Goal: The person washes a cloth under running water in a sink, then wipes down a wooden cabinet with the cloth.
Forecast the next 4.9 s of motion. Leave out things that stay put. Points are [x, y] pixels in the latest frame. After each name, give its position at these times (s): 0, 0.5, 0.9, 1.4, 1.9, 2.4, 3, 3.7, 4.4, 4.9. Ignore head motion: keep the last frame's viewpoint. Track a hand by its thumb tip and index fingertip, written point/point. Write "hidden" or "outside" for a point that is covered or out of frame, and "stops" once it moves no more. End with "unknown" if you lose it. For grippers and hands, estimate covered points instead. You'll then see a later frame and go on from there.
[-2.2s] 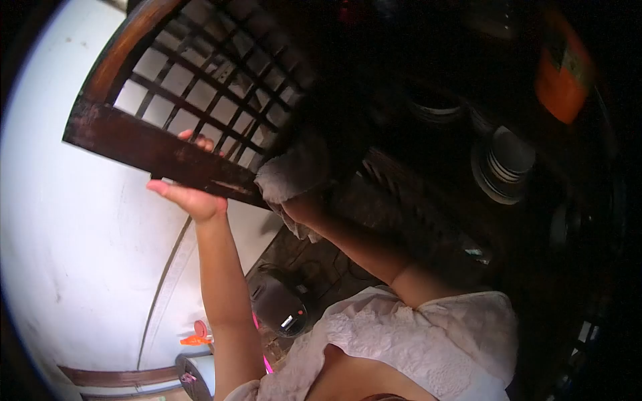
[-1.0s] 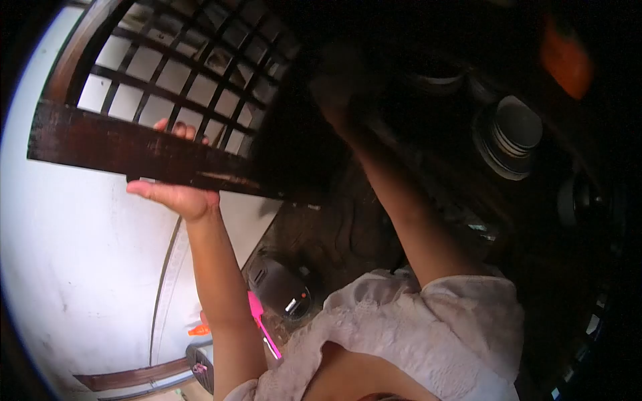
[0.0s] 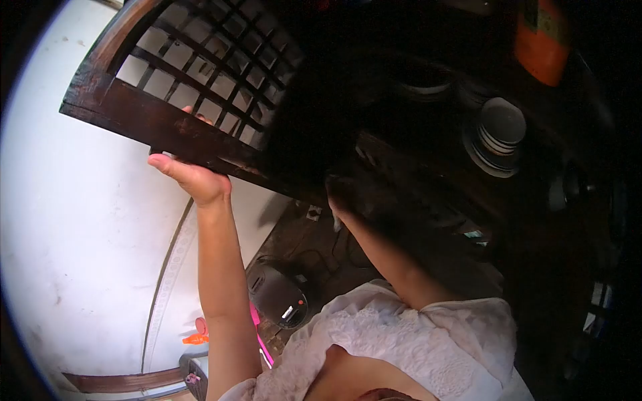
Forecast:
gray-beige cloth: [343, 190] [297, 148] [346, 152] [279, 196] [260, 154] [310, 201] [330, 71] [320, 117] [316, 113] [320, 111]
wooden lattice cabinet door: [211, 95] [202, 105] [215, 121] [211, 101] [201, 95] [209, 111] [206, 103] [190, 102] [197, 118] [205, 131]
left hand: [143, 167]/[186, 110] [146, 169]/[189, 111] [144, 173]/[183, 112] [144, 169]/[184, 113] [145, 167]/[180, 115] [147, 156]/[180, 112] [176, 169]/[190, 122] [189, 146]/[190, 117] [189, 144]/[188, 121] [197, 148]/[195, 120]
right hand: [323, 182]/[326, 180] [275, 176]/[280, 177] [332, 150]/[338, 139] [252, 225]/[251, 197] [237, 181]/[226, 157] [285, 204]/[283, 185] [307, 79]/[302, 65] [283, 81]/[287, 70] [301, 112]/[289, 101] [308, 117]/[300, 110]

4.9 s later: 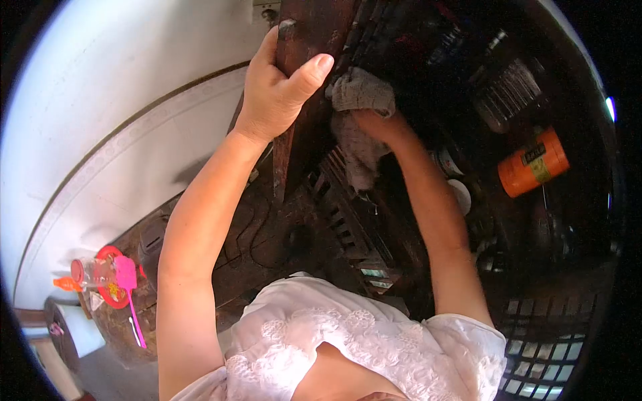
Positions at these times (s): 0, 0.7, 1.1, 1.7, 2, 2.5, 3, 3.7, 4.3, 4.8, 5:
gray-beige cloth: [359, 110] [346, 126] [333, 106] [352, 145] [321, 115] [397, 127] [331, 201] [342, 117] [338, 118] [352, 120] [362, 98]
wooden lattice cabinet door: [336, 55] [362, 83] [367, 74] [350, 59] [356, 57] [360, 51] [362, 51] [384, 44] [383, 53] [391, 47] [383, 34]
left hand: [330, 61]/[318, 37] [315, 54]/[299, 34] [314, 54]/[308, 38] [290, 48]/[292, 30] [297, 48]/[300, 30] [296, 51]/[288, 31] [301, 51]/[285, 27] [317, 57]/[301, 34] [321, 62]/[304, 37] [325, 72]/[306, 41] [311, 63]/[291, 30]
right hand: [347, 108]/[342, 98] [338, 133]/[329, 109] [338, 120]/[327, 105] [333, 151]/[326, 128] [327, 136]/[316, 110] [444, 128]/[419, 104] [351, 189]/[348, 178] [355, 68]/[357, 77] [341, 77]/[341, 81] [370, 75]/[358, 77] [376, 61]/[362, 58]

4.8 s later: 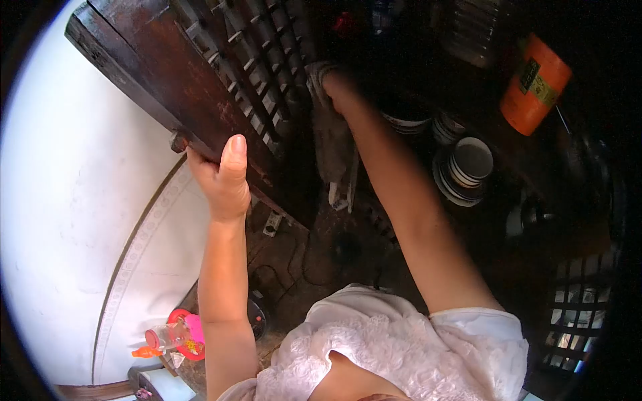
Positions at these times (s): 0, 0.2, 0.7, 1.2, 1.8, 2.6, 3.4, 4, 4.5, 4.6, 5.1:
gray-beige cloth: [329, 130] [316, 112] [308, 137] [458, 235] [236, 248] [365, 65] [249, 151] [263, 224] [231, 218] [232, 224] [248, 269]
wooden lattice cabinet door: [241, 95] [230, 86] [221, 91] [219, 123] [219, 123] [394, 10] [369, 65] stops
left hand: [231, 137]/[212, 112] [217, 136]/[195, 110] [238, 141]/[219, 113] [329, 247]/[340, 231] [303, 245]/[286, 205] outside [228, 61]/[256, 55] [244, 223]/[271, 228] [186, 203]/[199, 193] [186, 201]/[201, 189] [228, 236]/[228, 212]
right hand: [322, 79]/[315, 86] [307, 69]/[297, 73] [297, 106]/[297, 95] [437, 205]/[429, 183] unknown

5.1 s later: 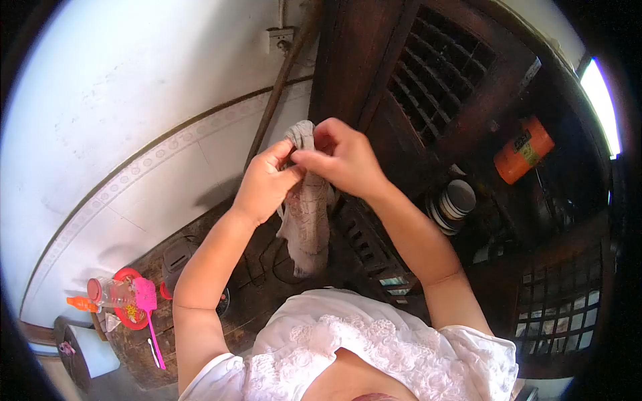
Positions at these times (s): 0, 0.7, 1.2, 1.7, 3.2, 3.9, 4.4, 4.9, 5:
gray-beige cloth: [306, 206] [297, 209] [307, 214] [329, 181] [299, 150] [342, 62] [411, 115] [400, 39] [390, 47]
wooden lattice cabinet door: [433, 100] [433, 100] [433, 100] [433, 100] [433, 100] [437, 93] [452, 70] [444, 93] [447, 93]
left hand: [302, 169]/[308, 149] [300, 168]/[306, 165] [319, 180]/[316, 174] [270, 150]/[276, 152] [237, 138]/[214, 144] [404, 47]/[397, 29] [431, 118]/[433, 90] [423, 37]/[418, 8] [416, 48]/[411, 19]
right hand: [304, 151]/[316, 143] [312, 158]/[313, 164] [321, 171]/[321, 179] [378, 152]/[373, 158] [324, 123]/[321, 115] [482, 93]/[485, 80] [484, 103]/[489, 81] [506, 102]/[489, 80] [511, 104]/[494, 81]

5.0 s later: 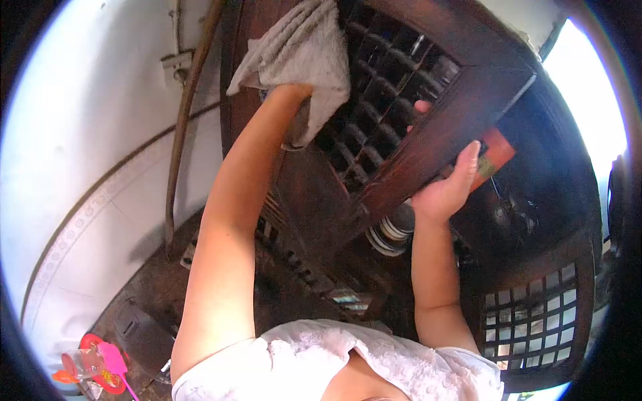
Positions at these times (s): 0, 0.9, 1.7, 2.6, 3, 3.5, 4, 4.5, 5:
gray-beige cloth: [301, 62] [286, 152] [270, 197] [325, 234] [358, 191] [342, 200] [343, 196] [330, 181] [321, 182]
wooden lattice cabinet door: [381, 120] [368, 132] [368, 142] [378, 140] [381, 121] [377, 127] [381, 114] [381, 116] [373, 117]
left hand: [337, 58]/[330, 19] [327, 166]/[326, 156] [300, 187]/[300, 184] [347, 237]/[341, 237] [409, 195]/[413, 167] [382, 198]/[383, 170] [373, 193]/[373, 166] [363, 161]/[362, 141] [356, 162]/[353, 145]
right hand: [479, 141]/[452, 104] [488, 157]/[467, 117] [492, 155]/[464, 114] [486, 149]/[460, 115] [484, 144]/[462, 115] [480, 141]/[454, 115] [477, 143]/[451, 114] [479, 143]/[451, 116] [469, 140]/[446, 148]

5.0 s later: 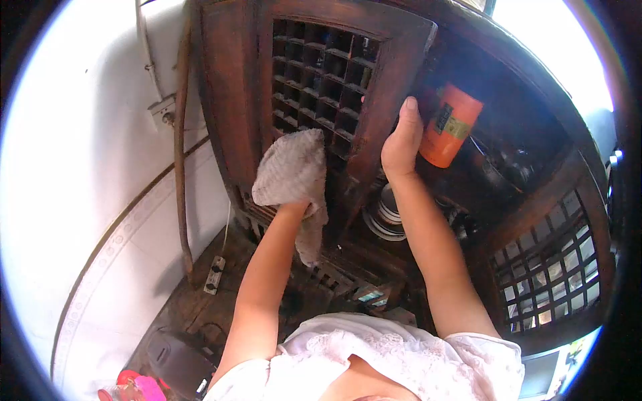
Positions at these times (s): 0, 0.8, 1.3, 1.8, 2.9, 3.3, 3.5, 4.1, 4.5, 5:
gray-beige cloth: [295, 178] [286, 163] [275, 158] [270, 160] [265, 156] [267, 164] [278, 178] [304, 177] [312, 158] [308, 176]
wooden lattice cabinet door: [321, 110] [327, 117] [323, 118] [326, 116] [335, 120] [334, 126] [333, 125] [329, 111] [336, 104] [336, 110]
left hand: [320, 153]/[315, 140] [307, 149]/[302, 133] [286, 132]/[283, 123] [286, 127]/[282, 113] [267, 121]/[265, 103] [277, 142]/[274, 129] [288, 148]/[286, 138] [329, 167]/[315, 144] [330, 150]/[321, 124] [322, 149]/[311, 136]

